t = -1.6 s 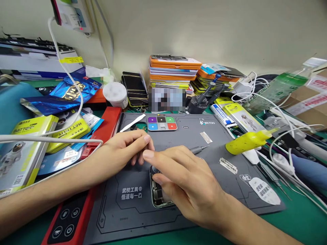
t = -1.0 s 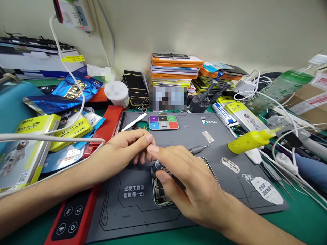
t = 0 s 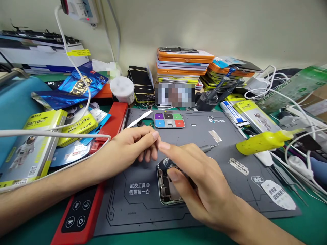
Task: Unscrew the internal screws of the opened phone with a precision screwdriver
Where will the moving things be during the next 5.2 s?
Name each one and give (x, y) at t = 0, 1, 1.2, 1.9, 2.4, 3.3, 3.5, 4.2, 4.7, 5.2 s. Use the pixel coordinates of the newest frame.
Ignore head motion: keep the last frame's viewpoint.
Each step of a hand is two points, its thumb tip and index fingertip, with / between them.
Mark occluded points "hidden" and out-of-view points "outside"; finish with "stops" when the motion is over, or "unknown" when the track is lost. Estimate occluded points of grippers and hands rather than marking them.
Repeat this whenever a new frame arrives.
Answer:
dark gray precision screwdriver: (167, 164) (170, 162) (170, 164) (180, 173) (174, 181) (173, 173) (170, 184) hidden hidden hidden
left hand: (162, 132)/(157, 153) (164, 139)/(156, 158) (164, 144)/(158, 159) (165, 147)/(162, 161) stops
right hand: (177, 169)/(161, 146) (177, 171)/(162, 145) (175, 173)/(163, 146) (183, 183)/(182, 142) (179, 190)/(171, 155) (178, 180)/(171, 150) (168, 189)/(158, 168) (170, 194)/(152, 180) (172, 192)/(154, 181) (172, 190)/(154, 179)

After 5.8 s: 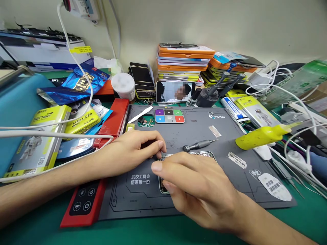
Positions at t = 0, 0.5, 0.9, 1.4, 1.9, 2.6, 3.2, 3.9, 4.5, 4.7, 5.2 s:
dark gray precision screwdriver: hidden (168, 169) (180, 151) (175, 154) (171, 158) (170, 164) (171, 162) (224, 137) hidden hidden hidden
left hand: (164, 143)/(163, 155) (163, 143)/(162, 154) (163, 142)/(159, 155) (163, 141)/(161, 154) (163, 143)/(162, 154) (161, 145)/(162, 155) (163, 143)/(161, 155) (163, 139)/(152, 152) (160, 136)/(148, 149) (159, 137)/(146, 149) (161, 137)/(144, 149)
right hand: (172, 179)/(153, 171) (170, 177)/(158, 155) (177, 161)/(182, 128) (173, 164)/(176, 131) (168, 169)/(165, 143) (179, 173)/(162, 151) (187, 167)/(163, 144) (231, 133)/(224, 98) (217, 126)/(204, 117) (206, 143)/(191, 136) (196, 147)/(189, 147)

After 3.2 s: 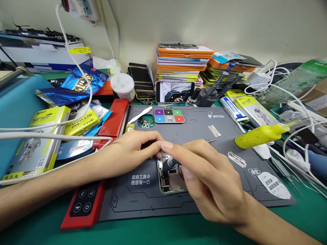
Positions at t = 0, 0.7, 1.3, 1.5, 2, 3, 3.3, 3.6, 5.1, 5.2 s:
dark gray precision screwdriver: (171, 163) (224, 137) hidden hidden hidden (222, 133) stops
gray precision screwdriver: (200, 147) (200, 147) (200, 147) (200, 147) (195, 149) (176, 164) (176, 164) hidden (192, 143) (192, 144)
left hand: (164, 143)/(161, 155) (164, 139)/(153, 152) (160, 137)/(148, 149) (159, 138)/(146, 149) (161, 137)/(145, 150) (162, 140)/(147, 152) (161, 140)/(151, 153) (162, 140)/(148, 153) (165, 158)/(167, 161) (166, 159)/(167, 162)
right hand: (188, 167)/(163, 144) (231, 132)/(224, 98) (217, 125)/(204, 117) (206, 143)/(191, 136) (196, 147)/(189, 147) (184, 160)/(181, 136) (180, 158)/(173, 138) (177, 164)/(170, 146) (190, 148)/(196, 118) (189, 147)/(195, 118)

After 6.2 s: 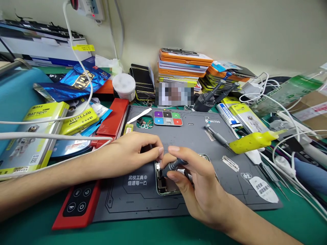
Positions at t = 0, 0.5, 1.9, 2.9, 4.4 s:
gray precision screwdriver: (172, 166) (166, 175) (182, 157) (172, 162) (194, 143)
left hand: (162, 150)/(159, 161) (163, 150)/(160, 160) (164, 150)/(160, 160) (163, 150)/(159, 159) (167, 162)/(168, 165)
right hand: (170, 174)/(171, 148) (178, 183)/(158, 168) (178, 169)/(189, 137) (177, 168)/(168, 143) (194, 149)/(208, 118)

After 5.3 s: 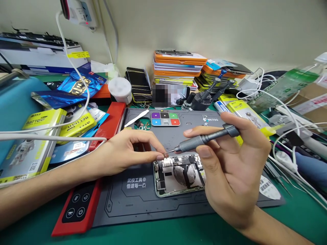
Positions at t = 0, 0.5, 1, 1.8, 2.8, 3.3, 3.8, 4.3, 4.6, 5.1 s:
gray precision screwdriver: (200, 140) (201, 142) (201, 139) (205, 141) (202, 137) (198, 133) (197, 134) (195, 134) (194, 134) (193, 134)
right hand: (200, 146)/(223, 117) (201, 148)/(222, 117) (201, 144)/(222, 114) (198, 148)/(225, 121) (202, 139)/(224, 114) (203, 136)/(217, 111) (203, 136)/(216, 111) (202, 136)/(214, 111) (201, 134)/(211, 110) (199, 134)/(209, 111)

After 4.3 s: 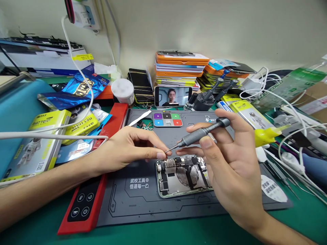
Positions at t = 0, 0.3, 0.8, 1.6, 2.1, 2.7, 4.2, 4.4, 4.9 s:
gray precision screwdriver: (199, 135) (197, 135) (196, 135) (194, 138) (191, 136) (177, 161) (164, 173) (164, 175) (167, 176)
left hand: (168, 156)/(171, 156) (169, 158)/(170, 157) (167, 158)/(169, 158) (167, 161)/(172, 161) (168, 150)/(170, 153) (161, 128)/(157, 144) (167, 138)/(158, 148) stops
right hand: (205, 137)/(218, 112) (204, 135)/(214, 110) (202, 135)/(212, 111) (200, 132)/(207, 112) (201, 130)/(202, 111) (179, 172)/(181, 141) (185, 176)/(157, 161) (190, 176)/(158, 165) (194, 177)/(160, 168)

